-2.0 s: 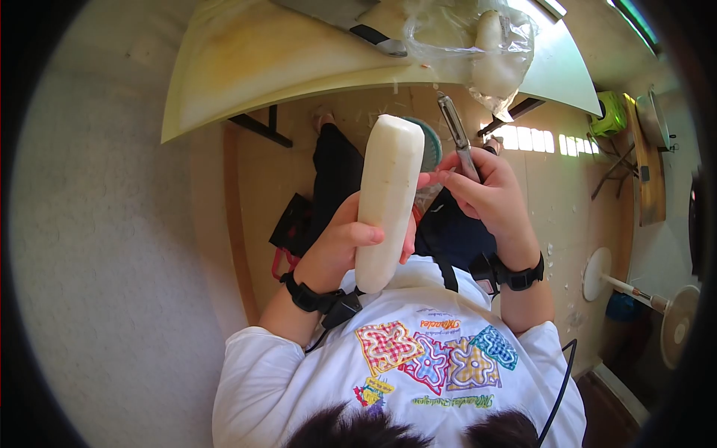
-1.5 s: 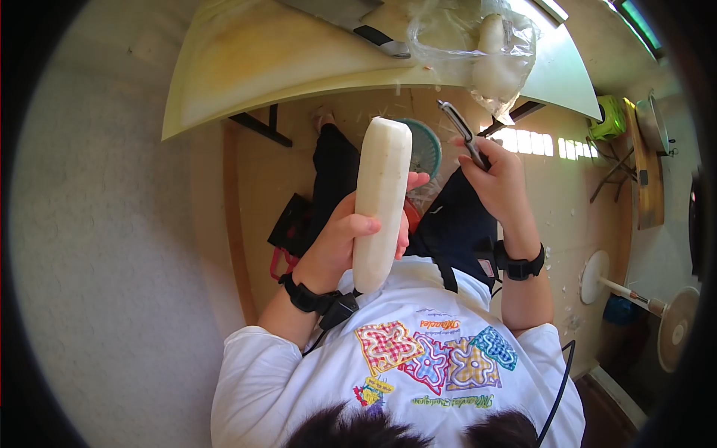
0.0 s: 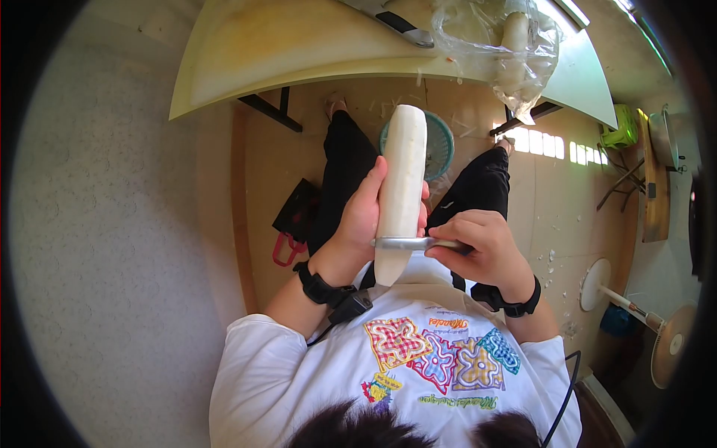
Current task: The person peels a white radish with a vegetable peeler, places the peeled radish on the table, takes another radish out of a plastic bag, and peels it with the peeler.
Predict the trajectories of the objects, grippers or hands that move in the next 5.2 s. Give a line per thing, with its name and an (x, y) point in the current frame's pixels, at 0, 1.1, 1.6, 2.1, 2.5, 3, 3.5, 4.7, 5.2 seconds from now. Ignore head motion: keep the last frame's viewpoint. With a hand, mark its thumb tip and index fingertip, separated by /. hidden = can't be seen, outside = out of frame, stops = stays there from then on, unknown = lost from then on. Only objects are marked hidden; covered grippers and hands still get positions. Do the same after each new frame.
peeled white radish: (401, 193) (416, 212) (415, 217) (424, 219) (420, 225) (390, 203) (387, 190) (407, 202) (395, 201)
metal vegetable peeler: (426, 243) (467, 186) (478, 173) (511, 149) (517, 132) (488, 139) (469, 181) (473, 167) (500, 137)
left hand: (377, 156)/(424, 183) (398, 174)/(439, 212) (400, 183)/(438, 211) (406, 191)/(440, 213) (408, 200)/(434, 216) (362, 174)/(415, 194) (362, 169)/(416, 160) (378, 182)/(434, 188) (372, 176)/(432, 179)
right hand: (432, 254)/(438, 239) (467, 203)/(478, 192) (481, 188)/(493, 179) (498, 163)/(496, 165) (487, 160)/(490, 162) (478, 160)/(482, 151) (474, 195)/(478, 181) (450, 195)/(450, 190) (477, 167)/(484, 163)

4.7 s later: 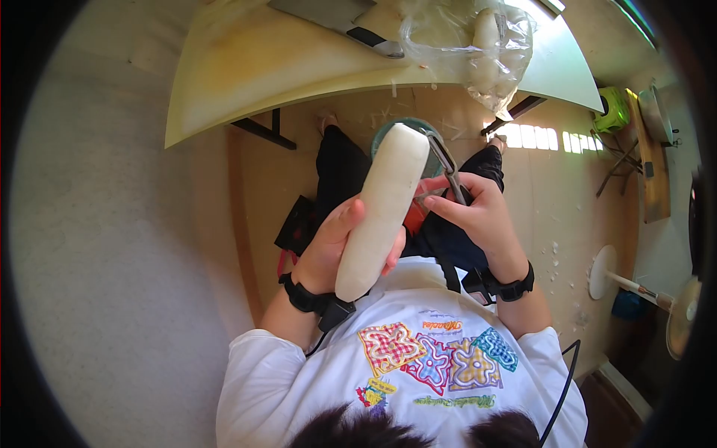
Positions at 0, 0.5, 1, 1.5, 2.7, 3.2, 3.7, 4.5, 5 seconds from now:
peeled white radish: (382, 211) (373, 211) (373, 205) (378, 207) (383, 220) (387, 227) (367, 207) (380, 204) (382, 200)
metal vegetable peeler: (449, 169) (475, 137) (414, 212) (398, 244) (437, 173) (447, 153) (459, 148) (447, 193) (436, 210)
left hand: (350, 194)/(410, 195) (346, 189)/(409, 186) (343, 172)/(396, 197) (348, 175)/(399, 184) (364, 191)/(403, 224) (364, 208)/(401, 229) (337, 178)/(390, 206) (357, 202)/(420, 189) (364, 193)/(411, 184)
right hand: (428, 200)/(430, 194) (455, 168)/(462, 164) (421, 225)/(421, 206) (404, 253)/(410, 235) (443, 186)/(455, 178) (450, 166)/(462, 165) (464, 158)/(462, 172) (460, 181)/(450, 221) (439, 225)/(446, 210)

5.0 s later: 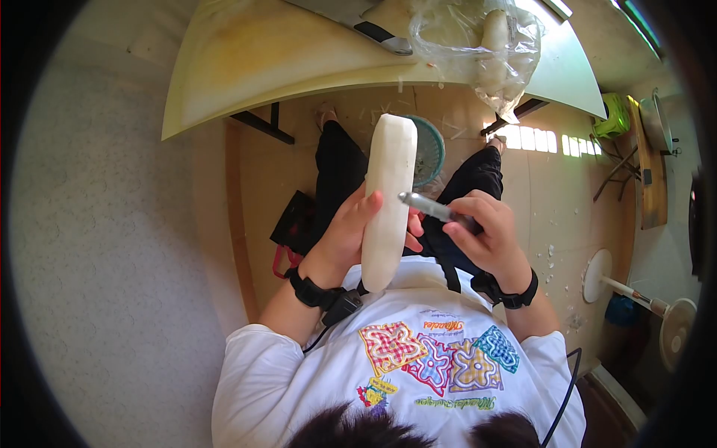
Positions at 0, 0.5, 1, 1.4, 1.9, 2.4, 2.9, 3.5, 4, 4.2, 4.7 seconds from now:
peeled white radish: (388, 199) (387, 200) (393, 203) (393, 210) (396, 220) (394, 222) (360, 186) (384, 144) (282, 38) outside outside
metal vegetable peeler: (441, 212) (412, 248) (419, 230) (433, 201) (456, 171) (458, 160) (478, 168) (486, 172) (479, 214) (483, 212) (489, 197)
left hand: (370, 192)/(416, 184) (361, 165)/(412, 190) (365, 168)/(415, 197) (369, 175)/(416, 210) (375, 188)/(415, 215) (373, 197)/(415, 211) (342, 173)/(379, 150) (380, 149)/(414, 113) (304, 24)/(293, 14) outside outside
right hand: (444, 227)/(452, 212) (420, 260)/(426, 242) (425, 241)/(432, 222) (440, 214)/(448, 198) (459, 185)/(471, 172) (466, 166)/(461, 181) (493, 163)/(478, 192) (498, 167)/(488, 197) (484, 218)/(482, 236) (488, 218)/(487, 236) (493, 202)/(491, 218)

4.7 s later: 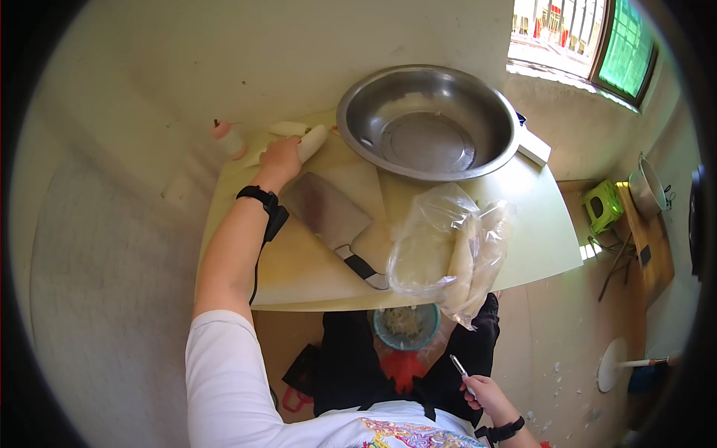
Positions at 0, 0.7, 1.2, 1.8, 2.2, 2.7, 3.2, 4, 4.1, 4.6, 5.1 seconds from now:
metal vegetable peeler: (463, 373) (469, 386) (480, 408) (491, 401) (517, 308) (498, 289) (497, 282) (498, 283) (496, 282) (512, 303) (432, 386)
white radish with green stem: (460, 263) (460, 263) (460, 263) (460, 263) (460, 263) (450, 256) (449, 237) (446, 251) (440, 254) (363, 365) (372, 385)
left hand: (292, 157)/(298, 141) (397, 236)/(391, 220) (423, 298)/(450, 302) (454, 265)/(444, 257) (477, 281)/(444, 287) (464, 263)/(453, 267) (451, 278)/(444, 231) (463, 246)/(459, 246) (447, 263)/(444, 261) (353, 401)/(368, 364) (375, 403)/(383, 377)
right hand: (465, 377)/(463, 390) (470, 390)/(467, 401) (479, 413)/(474, 423) (482, 407)/(484, 414) (488, 325)/(496, 318) (467, 302)/(477, 299) (462, 299)/(477, 299) (468, 299)/(479, 297) (466, 297)/(476, 298) (496, 310)/(488, 315) (435, 400)/(439, 396)

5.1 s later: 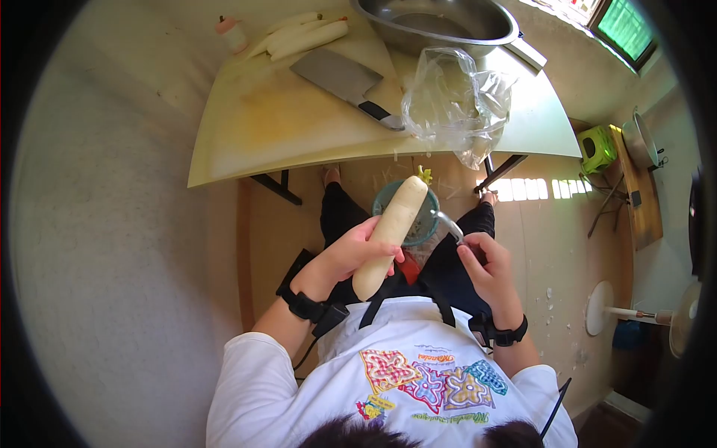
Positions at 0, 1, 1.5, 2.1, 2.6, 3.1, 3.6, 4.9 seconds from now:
metal vegetable peeler: (456, 232) (464, 218) (457, 222) (478, 205) (469, 209) (431, 228) (440, 213) (465, 216)
left hand: (398, 248)/(402, 227) (383, 263)/(393, 230) (382, 264)/(391, 231) (382, 267)/(387, 231) (388, 266)/(387, 232) (395, 259)/(390, 235) (397, 269)/(391, 243) (397, 269)/(388, 237)
right hand: (461, 248)/(464, 246) (444, 234)/(450, 222) (447, 234)/(448, 233) (458, 216)/(462, 223) (454, 230)/(457, 226) (434, 242)/(438, 228) (441, 230)/(445, 216) (469, 238)/(470, 214)

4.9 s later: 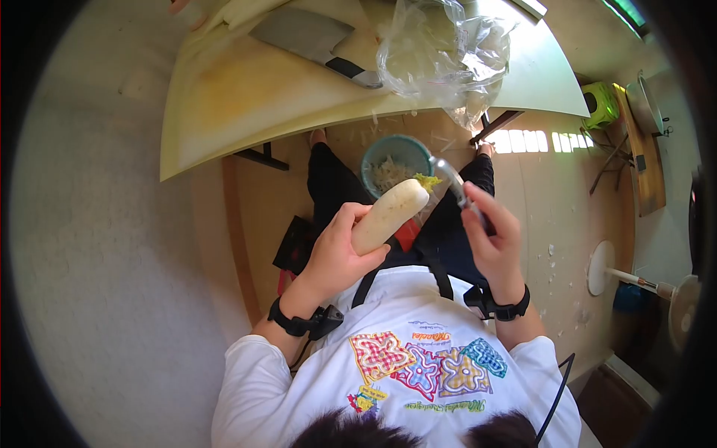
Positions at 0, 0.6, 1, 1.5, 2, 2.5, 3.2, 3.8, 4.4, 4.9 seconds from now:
metal vegetable peeler: (459, 188) (457, 189) (431, 203) (415, 227) (420, 222) (445, 184) (432, 204) (449, 189) (451, 171) (429, 174)
white radish with green stem: (379, 224) (372, 225) (368, 227) (366, 225) (365, 222) (363, 231) (348, 230) (354, 218) (383, 205) (383, 213)
left hand: (384, 249)/(371, 214) (377, 244)/(361, 208) (375, 240)/(359, 212) (371, 237)/(357, 214) (377, 232)/(359, 198) (373, 241)/(356, 216) (357, 233)/(358, 210) (367, 222)/(349, 199) (398, 225)/(370, 196) (404, 233)/(371, 204)
right hand: (464, 213)/(466, 186) (465, 211)/(464, 184) (446, 224)/(437, 200) (439, 242)/(424, 224) (440, 240)/(429, 217) (459, 206)/(453, 180) (445, 221)/(439, 198) (455, 206)/(452, 184) (407, 217)/(439, 195) (403, 206)/(424, 210)

